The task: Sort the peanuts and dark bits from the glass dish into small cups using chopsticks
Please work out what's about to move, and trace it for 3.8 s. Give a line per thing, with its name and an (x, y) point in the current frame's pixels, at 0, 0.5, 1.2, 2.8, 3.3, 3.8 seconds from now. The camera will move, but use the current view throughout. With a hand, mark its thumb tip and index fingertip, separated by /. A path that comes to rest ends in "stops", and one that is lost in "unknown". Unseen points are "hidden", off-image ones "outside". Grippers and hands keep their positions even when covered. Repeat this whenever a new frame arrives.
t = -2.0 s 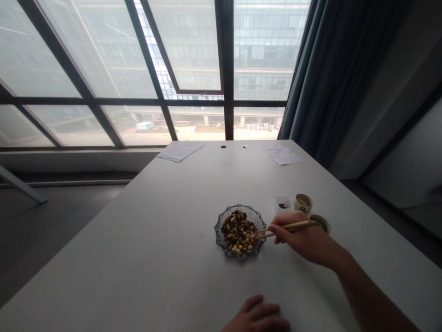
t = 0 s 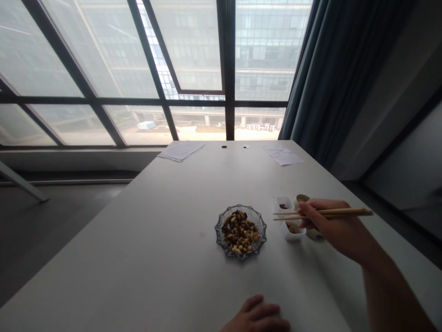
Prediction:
pair of wooden chopsticks: (322, 214) (278, 227) (335, 216) (295, 214) (311, 198) (308, 205)
right hand: (296, 204)/(299, 221) (264, 222)/(273, 239) (310, 205)/(313, 219) (278, 203)/(279, 218) (298, 191)/(300, 203) (289, 195)/(288, 207)

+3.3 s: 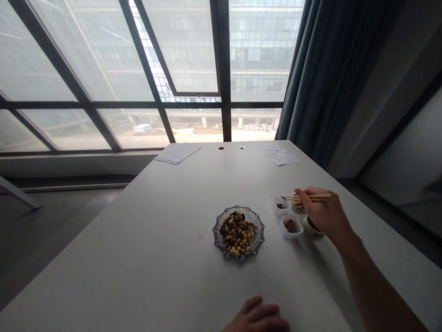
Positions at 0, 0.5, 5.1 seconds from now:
pair of wooden chopsticks: (308, 197) (305, 205) (332, 190)
right hand: (295, 190)/(297, 202) (286, 194)/(286, 206) (317, 182)/(320, 189)

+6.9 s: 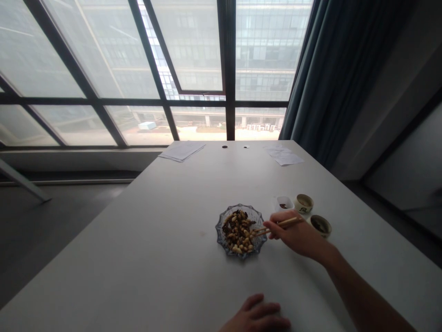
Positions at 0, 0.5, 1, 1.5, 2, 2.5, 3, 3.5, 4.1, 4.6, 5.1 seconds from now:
pair of wooden chopsticks: (278, 226) (333, 196) (336, 194) (291, 218) (276, 229) (280, 226) (345, 190) (339, 189) (278, 223) stops
right hand: (263, 222)/(274, 237) (318, 186)/(318, 196) (318, 184)/(319, 193) (275, 210)/(278, 223) (259, 223)/(268, 237) (266, 218)/(274, 234) (329, 180)/(329, 188) (321, 178)/(320, 186) (263, 223)/(268, 232) (263, 221)/(268, 232) (263, 219)/(272, 232)

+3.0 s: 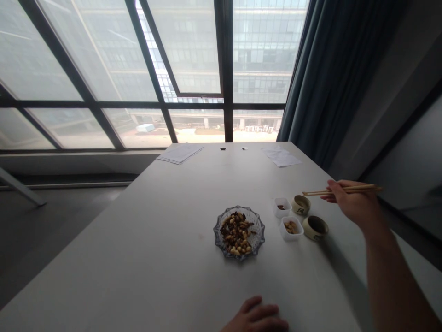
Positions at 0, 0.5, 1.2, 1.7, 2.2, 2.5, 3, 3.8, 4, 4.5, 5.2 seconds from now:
pair of wooden chopsticks: (341, 191) (336, 190) (276, 224) (275, 224) (277, 223) (300, 212) (337, 192) (277, 224) (272, 226) (295, 214) (321, 197)
right hand: (325, 181)/(326, 189) (318, 179)/(317, 187) (261, 224)/(266, 233) (261, 222)/(266, 233) (261, 220)/(270, 233) (284, 205)/(288, 218) (318, 180)/(321, 191) (263, 219)/(270, 232) (261, 220)/(274, 234) (277, 203)/(282, 218) (304, 185)/(305, 197)

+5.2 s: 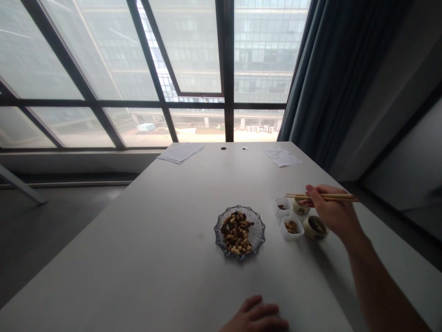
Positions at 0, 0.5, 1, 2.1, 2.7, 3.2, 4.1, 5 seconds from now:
pair of wooden chopsticks: (321, 197) (276, 220) (274, 221) (314, 198) (282, 218) (272, 224) (344, 190) (296, 213)
left hand: outside/(285, 330) outside/(287, 330) outside outside/(284, 328) outside outside outside outside
right hand: (304, 185)/(305, 197) (262, 212)/(267, 226) (263, 208)/(264, 223) (300, 186)/(299, 198) (268, 212)/(273, 225) (259, 218)/(265, 231) (327, 176)/(330, 189) (278, 204)/(279, 216)

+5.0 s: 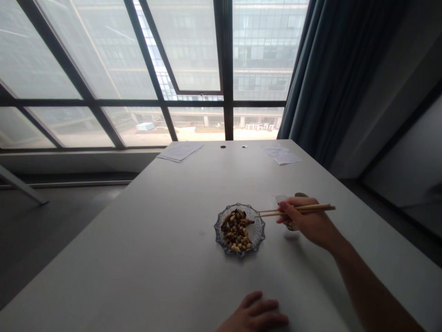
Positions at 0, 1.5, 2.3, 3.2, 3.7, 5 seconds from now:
pair of wooden chopsticks: (296, 210) (338, 203) (313, 210) (279, 220) (342, 208) (269, 226)
left hand: outside outside outside/(283, 330) outside/(284, 327) outside outside/(285, 324)
right hand: (278, 202)/(278, 214) (315, 193)/(316, 204) (291, 201)/(293, 214) (265, 213)/(271, 229) (317, 200)/(321, 213) (254, 219)/(261, 234)

